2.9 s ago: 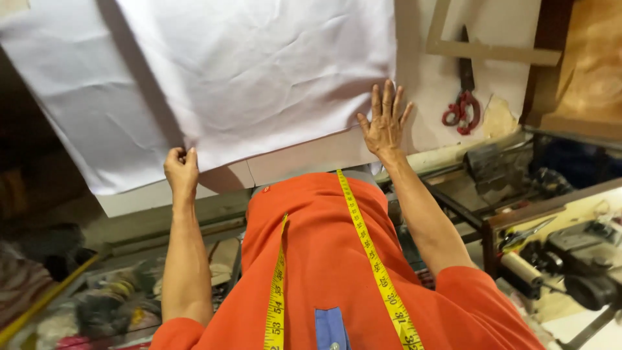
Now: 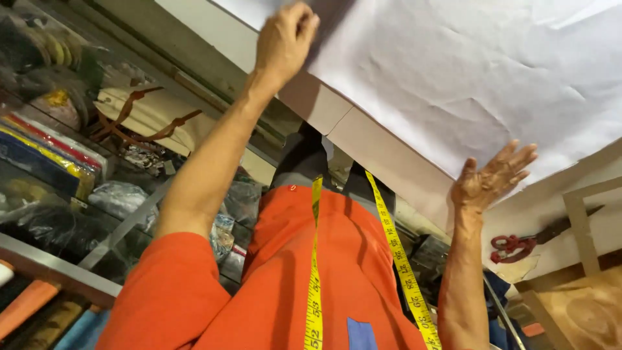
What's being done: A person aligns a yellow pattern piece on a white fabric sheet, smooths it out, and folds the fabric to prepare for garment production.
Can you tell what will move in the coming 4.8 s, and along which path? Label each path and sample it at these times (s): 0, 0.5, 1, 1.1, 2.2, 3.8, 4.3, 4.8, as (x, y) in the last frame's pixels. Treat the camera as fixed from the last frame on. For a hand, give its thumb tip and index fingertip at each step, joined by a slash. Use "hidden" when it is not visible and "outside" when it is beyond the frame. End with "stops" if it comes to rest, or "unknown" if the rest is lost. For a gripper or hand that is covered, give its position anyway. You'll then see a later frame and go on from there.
white fabric sheet: (457, 68) (477, 84) (492, 77) (479, 78) (412, 11) (420, 11) outside (457, 3)
left hand: (317, 16)/(309, 24) (339, 40)/(336, 15) unknown
right hand: (474, 157)/(520, 141) (461, 158)/(505, 143) (456, 159)/(502, 142) (455, 159)/(502, 141) (401, 67)/(398, 32) (424, 51)/(438, 15) (503, 133)/(553, 116) (475, 149)/(518, 136)

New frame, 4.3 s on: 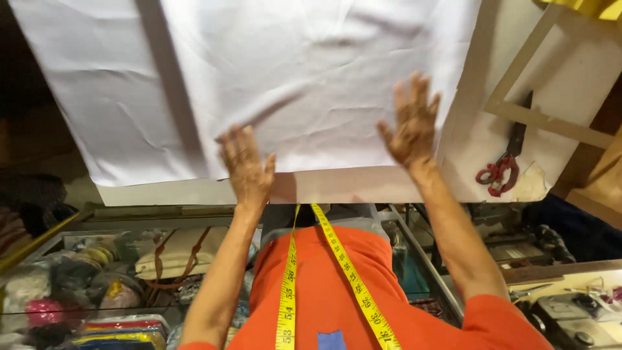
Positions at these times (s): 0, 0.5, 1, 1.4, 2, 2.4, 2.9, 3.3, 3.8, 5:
white fabric sheet: (253, 78) (270, 69) (279, 67) (279, 67) (279, 67) (279, 67) (279, 67) (279, 67) (288, 70) (217, 78)
yellow pattern piece: (590, 8) (590, 8) (590, 8) (590, 8) outside outside (480, 88) (370, 178) (346, 195) hidden
left hand: (275, 153)/(250, 128) (252, 116)/(223, 81) (305, 140)/(287, 107) (468, 102)/(487, 74) outside outside (368, 139)/(390, 117) (291, 258)/(289, 251) (276, 249)/(285, 281) (252, 185)/(236, 175)
right hand: (377, 118)/(401, 79) (380, 136)/(398, 106) (403, 152)/(431, 124) (480, 201)/(500, 188) (507, 223)/(514, 213) (541, 212)/(545, 202) (542, 202)/(544, 193) (470, 175)/(472, 165) (436, 169)/(441, 169) (522, 132)/(513, 139)

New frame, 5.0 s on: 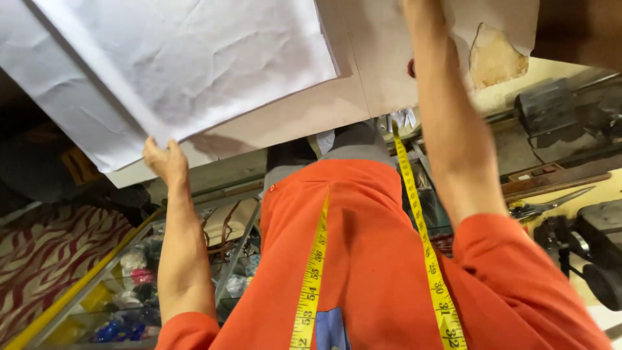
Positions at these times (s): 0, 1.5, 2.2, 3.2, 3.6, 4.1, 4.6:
white fabric sheet: (160, 63) (149, 45) (151, 48) (157, 49) (158, 51) (158, 57) (161, 60)
left hand: (173, 143)/(154, 138) (145, 126)/(148, 136) (150, 132)/(150, 133) (150, 133)/(147, 133) (150, 134)/(148, 133) (158, 135)/(152, 140) (155, 134)/(151, 141)
right hand: outside (327, 73)/(339, 69) (326, 73)/(329, 74) (327, 74)/(332, 84) (333, 73)/(338, 78) (325, 78)/(329, 75) (332, 74)/(336, 75)

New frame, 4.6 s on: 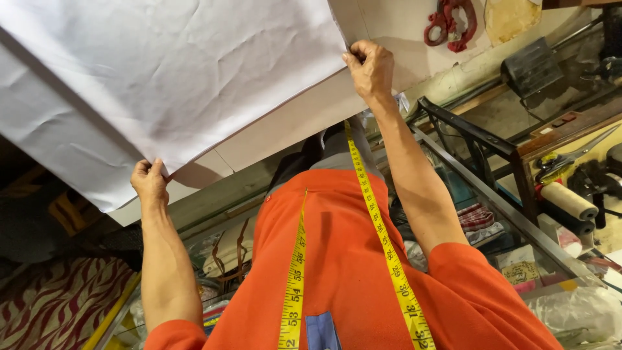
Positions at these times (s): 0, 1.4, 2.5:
white fabric sheet: (151, 78) (204, 78) (200, 98)
left hand: (158, 158)/(155, 165) (154, 158)/(151, 161) (147, 161)/(138, 167)

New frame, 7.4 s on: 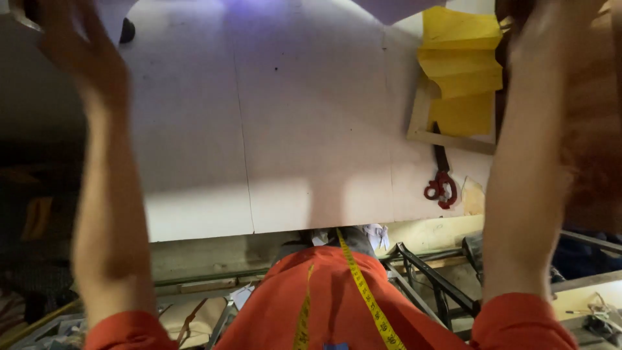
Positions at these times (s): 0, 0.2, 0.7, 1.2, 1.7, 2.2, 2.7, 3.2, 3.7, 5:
white fabric sheet: (389, 8) (262, 54) (254, 116) (260, 137) (282, 145) (274, 141) (272, 139) (268, 146) (267, 155) (263, 165)
left hand: (94, 18)/outside (169, 99)/(155, 87) (214, 187)/(216, 181) (215, 201)/(218, 195) (219, 202)/(215, 194) (208, 196)/(201, 191) (108, 185)/(112, 182) (110, 207)/(101, 196) (98, 236)/(102, 237) (230, 188)/(228, 185)
right hand: (519, 13)/outside (443, 66)/(449, 70) (398, 163)/(401, 159) (394, 181)/(401, 177) (285, 199)/(287, 172) (230, 219)/(224, 193) (238, 222)/(226, 194) (241, 222)/(231, 194) (242, 224)/(230, 197) (400, 182)/(403, 180)

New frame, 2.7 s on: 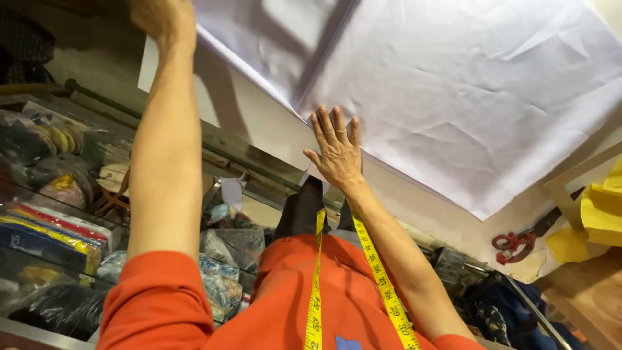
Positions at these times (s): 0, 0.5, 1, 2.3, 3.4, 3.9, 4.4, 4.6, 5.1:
white fabric sheet: (408, 83) (393, 85) (376, 90) (379, 111) (395, 113) (369, 123) (353, 119) (356, 121) (360, 122)
left hand: outside (150, 27)/(143, 4) (116, 51)/(120, 55) (320, 111)/(319, 103) (315, 113)/(304, 117) (322, 126)/(313, 130) (304, 126)/(300, 126) (301, 124)/(294, 124) (384, 178)/(383, 178)
right hand: (302, 151)/(311, 115) (304, 153)/(314, 117) (304, 156)/(312, 119) (493, 220)/(493, 217) (487, 219)/(486, 222) (473, 208)/(474, 217) (479, 213)/(479, 220) (476, 213)/(479, 221) (479, 218)/(480, 225)

